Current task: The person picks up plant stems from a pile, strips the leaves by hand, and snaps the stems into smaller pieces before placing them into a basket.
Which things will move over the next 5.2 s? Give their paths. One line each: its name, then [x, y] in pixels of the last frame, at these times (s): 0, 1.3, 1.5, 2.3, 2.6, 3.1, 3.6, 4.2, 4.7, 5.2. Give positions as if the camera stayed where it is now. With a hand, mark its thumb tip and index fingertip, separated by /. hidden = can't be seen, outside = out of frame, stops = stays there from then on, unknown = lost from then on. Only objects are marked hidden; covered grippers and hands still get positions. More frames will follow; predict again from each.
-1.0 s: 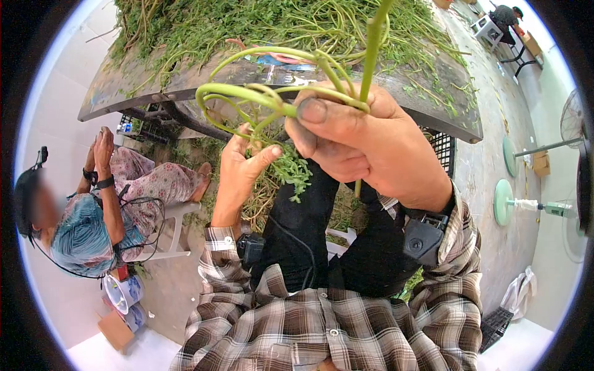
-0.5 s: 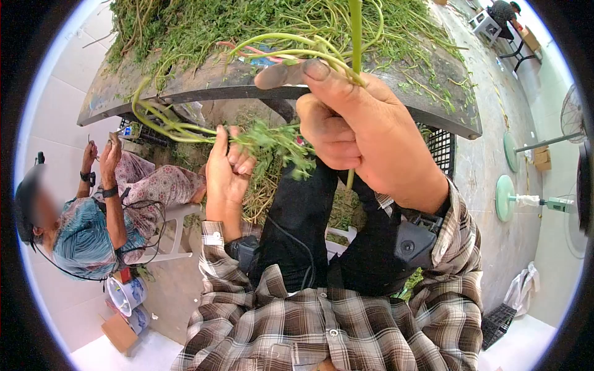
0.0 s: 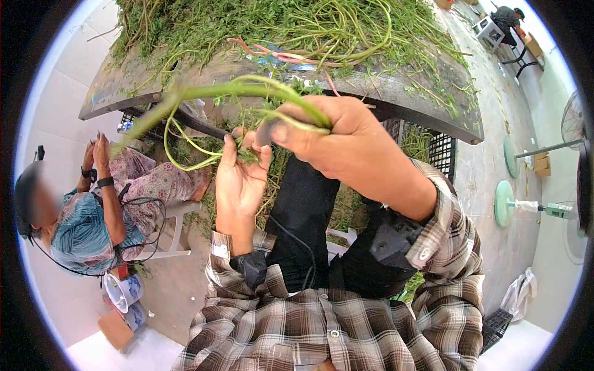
bunch of bare green stems: [278, 96] [509, 198] [463, 250] hidden hidden hidden hidden hidden hidden hidden
looped green stem with branches: [209, 156] [189, 154] [183, 161] [174, 178] [177, 188] [166, 190] [207, 136] [257, 147] [281, 136] [343, 161]
tuft of green leaves: hidden hidden hidden hidden hidden hidden hidden [362, 176] [557, 172] hidden
left hand: [224, 136]/[239, 129] [181, 155]/[199, 134] [176, 159]/[191, 139] [197, 159]/[224, 149] [211, 168]/[239, 164] [221, 171]/[243, 165] [208, 166]/[234, 198] [249, 193]/[259, 236] [278, 200]/[283, 223] [326, 204]/[314, 205]
right hand: [280, 131]/[278, 146] [494, 200]/[497, 189] [459, 256]/[458, 252] [485, 156]/[475, 154] [314, 174]/[294, 138] [266, 184]/[273, 175] [279, 219]/[286, 218] [306, 228]/[312, 219] [547, 149]/[546, 145] [491, 141]/[474, 134]

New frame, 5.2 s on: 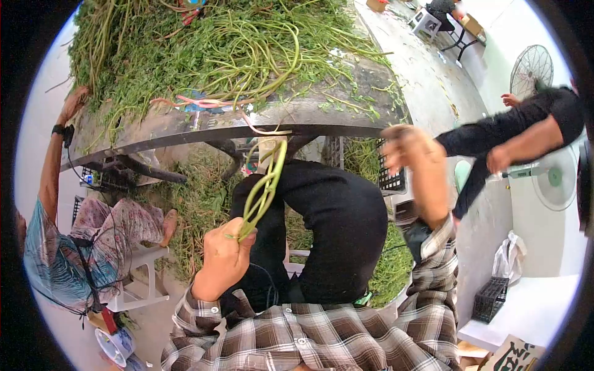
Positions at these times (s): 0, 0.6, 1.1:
looped green stem with branches: [263, 190] [267, 186] [237, 191]
left hand: [254, 231]/[246, 233] [249, 238]/[249, 229] [190, 207]/[222, 171]
right hand: [406, 134]/[389, 133] [268, 169]/[264, 181] [244, 197]/[247, 202]

